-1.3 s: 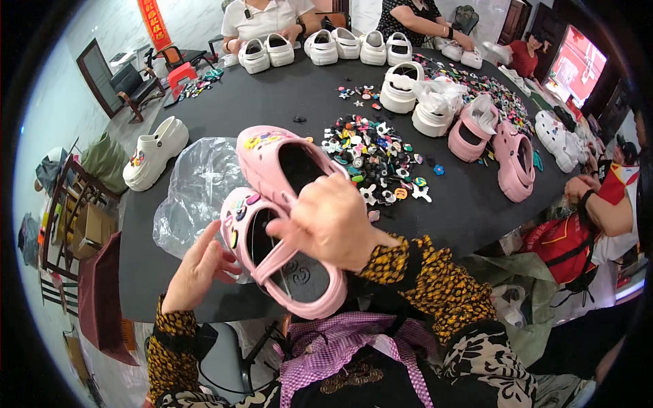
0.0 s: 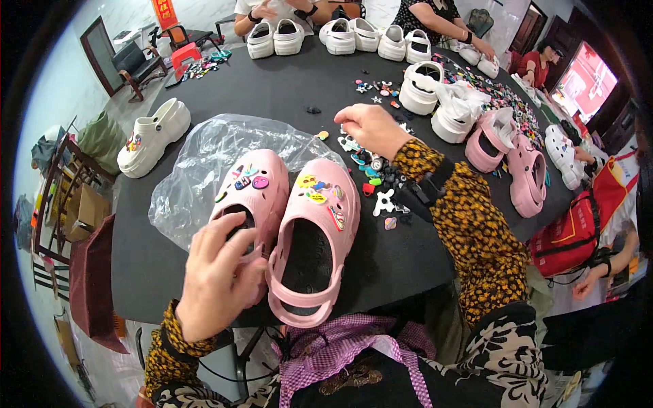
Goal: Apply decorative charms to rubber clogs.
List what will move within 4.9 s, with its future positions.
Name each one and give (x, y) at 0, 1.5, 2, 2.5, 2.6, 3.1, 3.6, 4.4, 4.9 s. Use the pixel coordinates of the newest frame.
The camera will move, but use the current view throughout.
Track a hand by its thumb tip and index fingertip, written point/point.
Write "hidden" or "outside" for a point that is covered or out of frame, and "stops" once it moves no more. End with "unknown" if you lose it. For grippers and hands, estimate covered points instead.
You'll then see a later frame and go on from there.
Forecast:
pink clog with sun and baseball charms: (314, 237) (332, 226) (318, 224) (308, 225) (309, 226) (309, 222) (311, 217) (313, 219) (305, 216)
pink clog with purple smiley charm: (246, 209) (284, 167) stops
orange fruit charm: (322, 135) (424, 206) (356, 214) (343, 227) (342, 226) (338, 225) (338, 223) (339, 219) (329, 222)
left hand: (255, 259)/(249, 231) (296, 191)/(307, 174) (330, 218)/(333, 213) (321, 230)/(324, 224) (321, 229)/(322, 228) (321, 228)/(318, 229) (322, 228)/(323, 217) (299, 202)/(289, 166) (303, 200)/(299, 173)
right hand: (344, 127)/(336, 121) (442, 210)/(432, 201) (372, 225)/(373, 215) (355, 235)/(353, 225) (351, 235)/(350, 226) (349, 250)/(340, 228) (345, 248)/(339, 224) (429, 168)/(423, 158) (399, 131)/(392, 124)

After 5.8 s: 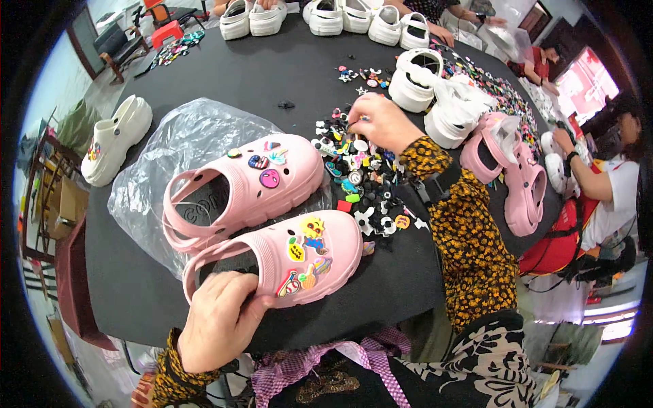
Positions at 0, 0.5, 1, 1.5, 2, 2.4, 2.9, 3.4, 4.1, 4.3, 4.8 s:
pink clog with sun and baseball charms: (276, 260) (266, 273) (265, 263) stops
pink clog with purple smiley charm: (245, 187) (245, 187) (258, 193) (249, 199) (253, 192) (249, 179) (244, 171) (254, 150) (258, 151) (255, 154) (257, 168)
orange fruit charm: (307, 280) (290, 294) (290, 288) stops
yellow charm: (364, 118) (391, 131) (340, 189) (279, 183) (275, 155) (251, 167) hidden hidden hidden hidden (273, 189)
left hand: (267, 299)/(250, 278) (232, 303)/(228, 291) (217, 209)/(213, 210) (231, 233)/(238, 215) (230, 193)/(243, 200) (223, 176)/(231, 180) (235, 148)/(242, 152) (260, 147)/(256, 161) (267, 148)/(268, 160) (260, 150)/(260, 163) (253, 188)/(251, 190)
right hand: (353, 128)/(354, 123) (399, 136)/(393, 128) (350, 194)/(337, 184) (279, 180)/(270, 175) (277, 163)/(271, 151) (257, 174)/(253, 168) (272, 169)/(272, 157) (296, 181)/(290, 159) (291, 185)/(292, 173) (296, 185)/(294, 169) (400, 226)/(381, 214)

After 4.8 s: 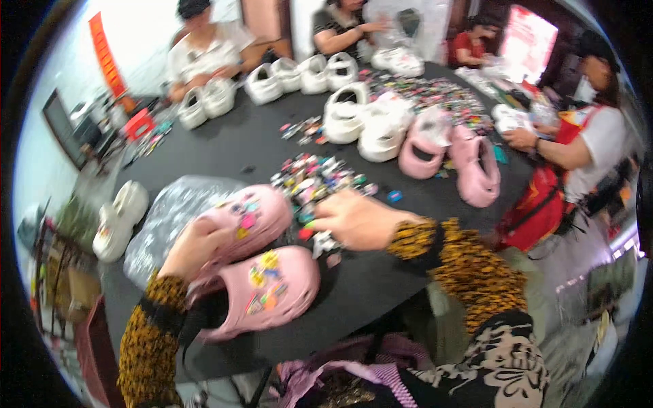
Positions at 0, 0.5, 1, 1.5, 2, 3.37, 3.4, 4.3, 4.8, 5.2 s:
pink clog with sun and baseball charms: (248, 294) (248, 294) (248, 294) (248, 294) (262, 312) (295, 312) (297, 312) (299, 301) stops
pink clog with purple smiley charm: (235, 226) (230, 241) (230, 241) (230, 241) (228, 248) (287, 243) (290, 240) (303, 232) stops
empty clear plastic bag: (173, 216) (173, 216) (173, 216) (173, 216) (188, 228) (189, 240) (190, 238) (230, 212) (261, 216) (191, 261)
orange fruit charm: (268, 301) (268, 301) (268, 301) (268, 301) (283, 316) (327, 322) (329, 322) (331, 312) stops
yellow charm: (242, 234) (319, 249) stops
left hand: (226, 232)/(227, 236) (225, 273)/(227, 269) (193, 282)/(190, 261) (139, 290)/(115, 269) (158, 281)/(145, 270) (198, 305)/(182, 276) (189, 301)/(179, 279) (267, 288)/(273, 246) (229, 266)/(267, 233) (157, 285)/(147, 241)
right hand: (337, 235)/(319, 230) (381, 259)/(372, 252) (383, 262)/(372, 255) (274, 296)/(244, 288) (249, 327)/(205, 308) (306, 329)/(265, 313) (306, 326)/(265, 311) (270, 224)/(255, 190) (286, 255)/(248, 221) (335, 227)/(315, 207)

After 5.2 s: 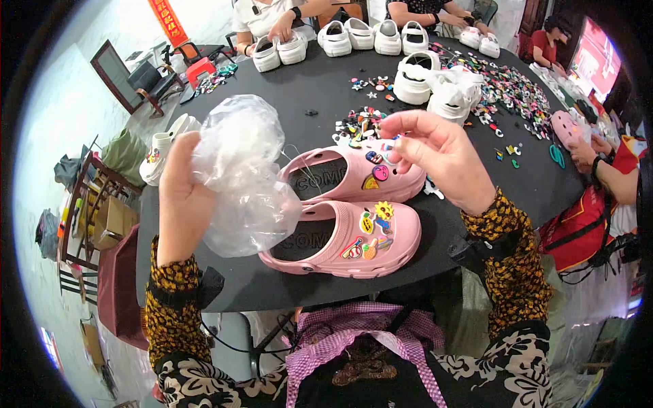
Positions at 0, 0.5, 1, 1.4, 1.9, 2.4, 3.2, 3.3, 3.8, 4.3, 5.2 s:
pink clog with sun and baseball charms: (339, 239) (339, 239) (339, 239) (339, 239) (339, 239) (339, 239) (339, 239) (340, 231) (336, 232) (345, 222) (472, 133)
pink clog with purple smiley charm: (352, 173) (352, 173) (352, 173) (352, 173) (352, 173) (352, 173) (352, 173) (372, 152) (369, 156) (372, 152) (516, 151)
empty clear plastic bag: (243, 178) (312, 187) (310, 186) (322, 178) (341, 170) (320, 171) (313, 152) (313, 152) (313, 152) (313, 152) (507, 80)
orange fruit charm: (369, 251) (369, 251) (369, 251) (369, 251) (369, 251) (369, 251) (369, 251) (376, 233) (368, 235) (371, 234) hidden
left hand: (206, 178)/(209, 132) (311, 171)/(315, 169) (325, 166)/(328, 163) (338, 170)/(339, 173) (351, 180)/(337, 176) (312, 223)/(313, 188) (293, 172)/(297, 140) (258, 166)/(260, 138) (141, 120)/(153, 121) (152, 138)/(167, 112) (169, 134)/(182, 111)
right hand: (397, 143)/(381, 124) (433, 168)/(421, 162) (434, 227)/(427, 207) (425, 237)/(417, 205) (417, 244)/(406, 213) (429, 238)/(421, 212) (402, 200)/(392, 173) (374, 205)/(355, 175) (360, 228)/(343, 205) (375, 220)/(354, 195) (500, 145)/(507, 127)

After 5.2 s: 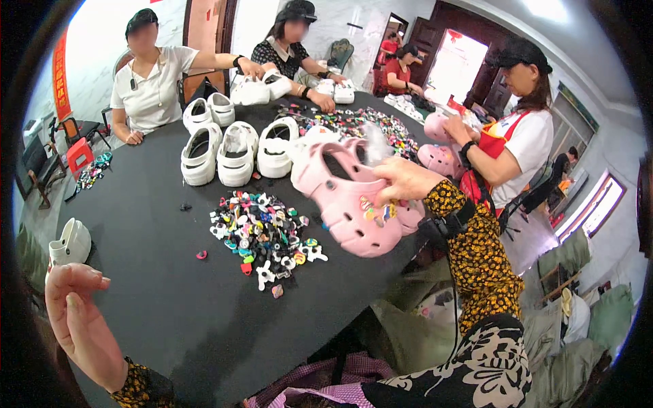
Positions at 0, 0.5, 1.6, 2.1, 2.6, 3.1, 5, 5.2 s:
pink clog with sun and baseball charms: (347, 202) (362, 163) (364, 153) stops
pink clog with purple smiley charm: (393, 202) (399, 178) (400, 172) stops
empty clear plastic bag: (375, 145) hidden (400, 139) stops
right hand: (377, 207)/(380, 187) (387, 150)/(389, 144) (488, 313)/(500, 281) (599, 344)/(604, 347) unknown

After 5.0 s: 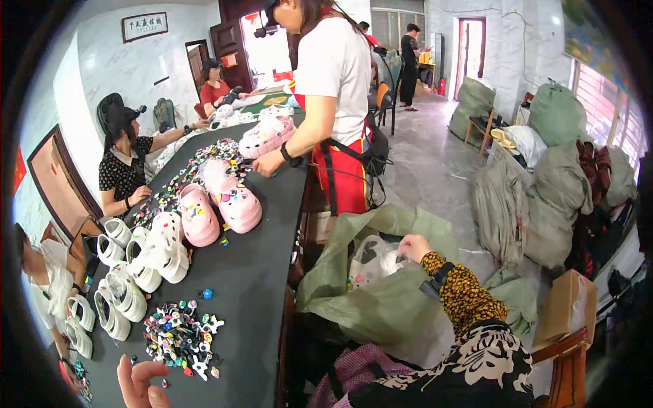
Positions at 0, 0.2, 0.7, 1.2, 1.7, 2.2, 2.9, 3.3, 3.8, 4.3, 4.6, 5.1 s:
bagged pair of white clogs: (375, 263) (379, 256) (378, 244) (296, 254) (188, 351) outside outside outside outside outside outside (184, 392)
left hand: (150, 386)/(125, 352) (150, 384)/(125, 350) (162, 388)/(135, 354) (212, 407)/(179, 376) outside unknown
right hand: (399, 249)/(400, 246) (401, 241)/(400, 239) (390, 199)/(388, 197) (246, 163)/(241, 167) unknown

